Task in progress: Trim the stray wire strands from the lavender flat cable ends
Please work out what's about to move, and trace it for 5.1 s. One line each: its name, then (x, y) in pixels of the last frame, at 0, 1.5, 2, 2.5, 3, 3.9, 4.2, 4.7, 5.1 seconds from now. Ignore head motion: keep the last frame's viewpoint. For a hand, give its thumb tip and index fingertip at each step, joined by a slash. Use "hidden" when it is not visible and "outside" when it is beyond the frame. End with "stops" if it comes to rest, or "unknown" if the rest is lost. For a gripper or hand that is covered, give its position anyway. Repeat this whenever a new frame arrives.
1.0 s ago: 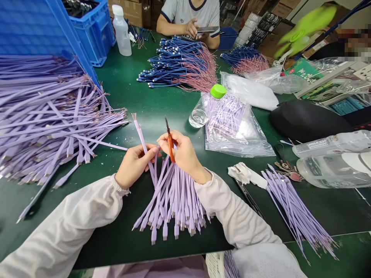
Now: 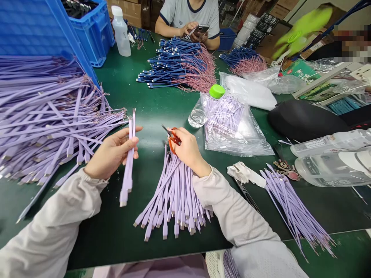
orange-handled scissors: (171, 137) (170, 144) (166, 148) (163, 152) (163, 152) (163, 151) (164, 153) (146, 176) (146, 176)
small bunch of lavender flat cables: (130, 158) (144, 171) (141, 175) (139, 177) (139, 177) (140, 181) (142, 187) (136, 200) (136, 200)
left hand: (141, 138)/(144, 131) (156, 149)/(157, 146) (150, 143)/(149, 144) (150, 144)/(147, 144) (151, 146)/(148, 146) (155, 148)/(153, 152) (139, 148)/(148, 144) (86, 141)/(74, 124) (48, 87)/(57, 89)
right hand: (170, 138)/(166, 136) (165, 143)/(160, 140) (167, 152)/(164, 148) (167, 156)/(162, 152) (166, 155)/(162, 152) (163, 151)/(153, 145) (161, 154)/(152, 153) (147, 176)/(143, 179) (147, 176)/(141, 178)

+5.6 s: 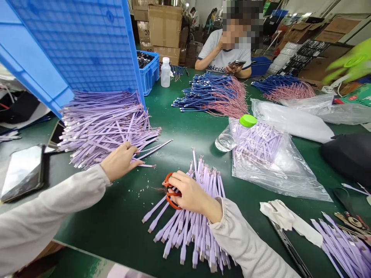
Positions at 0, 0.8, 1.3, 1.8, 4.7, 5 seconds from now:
white wiping cloth: (287, 219) (287, 219) (287, 219) (287, 219) (272, 120) (253, 119)
left hand: (142, 158)/(138, 154) (143, 163)/(143, 164) (91, 112)/(110, 114) (119, 119)/(119, 120) unknown
right hand: (171, 190)/(168, 192) (172, 190)/(169, 192) (172, 191)/(167, 191) (172, 191)/(167, 191) (267, 114)/(267, 111) (248, 116)/(246, 117)

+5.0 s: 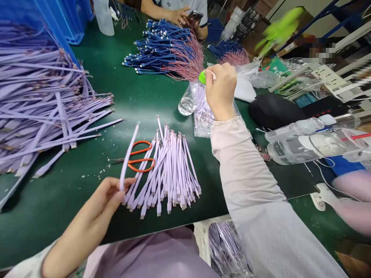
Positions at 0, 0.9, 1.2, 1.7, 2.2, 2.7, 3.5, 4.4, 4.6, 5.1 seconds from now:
white wiping cloth: (210, 76) (204, 102) (195, 85) (117, 215) (107, 232) (109, 226) (112, 213) (108, 227) (110, 222) (113, 219)
clear bottle with green cap: (192, 96) (206, 74) (181, 94) (179, 91) stops
single lavender flat cable: (128, 155) (112, 192) (107, 204) (104, 203) (102, 205) (102, 205) (104, 200) stops
right hand: (206, 72)/(204, 75) (219, 79)/(206, 82) (186, 79)/(190, 73) (102, 218)/(95, 217) (100, 228)/(96, 237) (102, 229)/(99, 236) (102, 222)/(100, 229) (101, 225)/(98, 232) (103, 224)/(99, 232) (103, 222)/(99, 231)

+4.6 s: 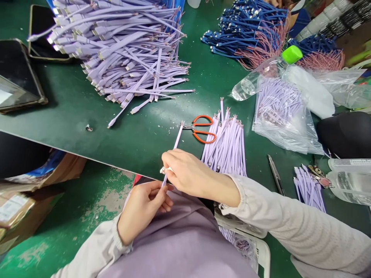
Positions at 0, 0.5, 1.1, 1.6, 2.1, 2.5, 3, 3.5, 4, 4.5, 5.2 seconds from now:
orange-handled scissors: (199, 129) (199, 129) (199, 129) (199, 129) (199, 129) (199, 129) (199, 129) (199, 129) (214, 119) (208, 131) (225, 139)
white wiping cloth: (166, 171) (169, 170) (164, 170) (167, 161) (164, 169) (199, 140) (272, 138) stops
single lavender flat cable: (173, 151) (174, 151) (174, 152) (173, 156) (173, 157) (174, 162) hidden hidden hidden hidden hidden
thick bundle of lavender flat cables: hidden hidden hidden hidden hidden hidden hidden (143, 54) (171, 41) outside (174, 51)
left hand: (171, 185)/(171, 196) (171, 185)/(171, 196) (173, 186)/(173, 193) (173, 186)/(174, 194) (173, 187)/(173, 194) (170, 192)/(172, 190) (151, 93)/(139, 76) (158, 81)/(148, 68) (174, 56)/(162, 54) (201, 25)/(186, 21) (204, 13)/(195, 20)
right hand: (170, 168)/(167, 172) (170, 166)/(168, 171) (171, 169)/(167, 175) (169, 165)/(166, 169) (169, 168)/(166, 172) (205, 133)/(202, 138) (233, 130)/(229, 124) (210, 132)/(205, 129) (221, 124)/(216, 117) (203, 137)/(213, 132) (218, 142)/(237, 142)

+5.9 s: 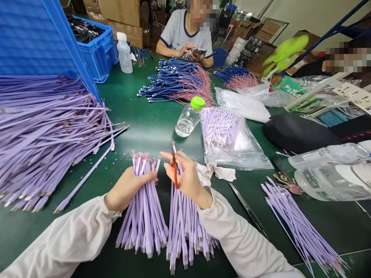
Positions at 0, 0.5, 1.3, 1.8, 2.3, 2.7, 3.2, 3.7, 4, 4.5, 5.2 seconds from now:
orange-handled scissors: (174, 166) (178, 165) (181, 163) (166, 182) (169, 178) (174, 168) (172, 171) (169, 171) (170, 170) (167, 185) (165, 188)
left hand: (161, 172)/(155, 173) (160, 172)/(155, 176) (160, 171)/(154, 176) (158, 169)/(154, 171) (160, 170)/(156, 176) (161, 171)/(158, 172) (160, 171)/(157, 172) (162, 171)/(159, 170) (163, 173)/(159, 173) (158, 168)/(155, 163) (156, 169)/(155, 163)
right hand: (167, 164)/(160, 157) (167, 162)/(161, 160) (162, 166)/(164, 167) (149, 182)/(164, 192) (154, 173)/(163, 185) (170, 167)/(163, 158) (170, 170)/(163, 168) (168, 170)/(159, 162) (169, 169)/(161, 164) (149, 192)/(165, 195) (158, 192)/(168, 196)

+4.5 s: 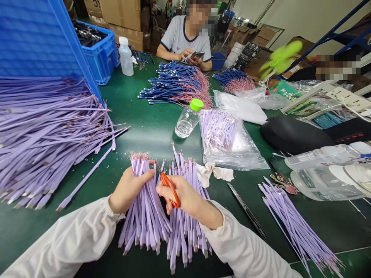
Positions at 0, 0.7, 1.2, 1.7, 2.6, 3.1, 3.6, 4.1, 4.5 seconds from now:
orange-handled scissors: (166, 184) (164, 186) (162, 186) (163, 184) (169, 170) (169, 169) (170, 167) (175, 160) (170, 170)
left hand: (158, 167)/(155, 163) (157, 168)/(155, 162) (158, 168)/(156, 163) (159, 168)/(157, 163) (161, 167)/(158, 170) (163, 168)/(161, 168) (166, 170)/(162, 172) (164, 169)/(164, 167) (163, 168)/(159, 173)
right hand: (150, 190)/(164, 193) (158, 190)/(168, 194) (164, 188)/(171, 192) (165, 186)/(171, 190) (170, 172)/(160, 161) (168, 169)/(158, 160) (170, 167)/(162, 163) (171, 161)/(168, 162) (169, 168)/(159, 162)

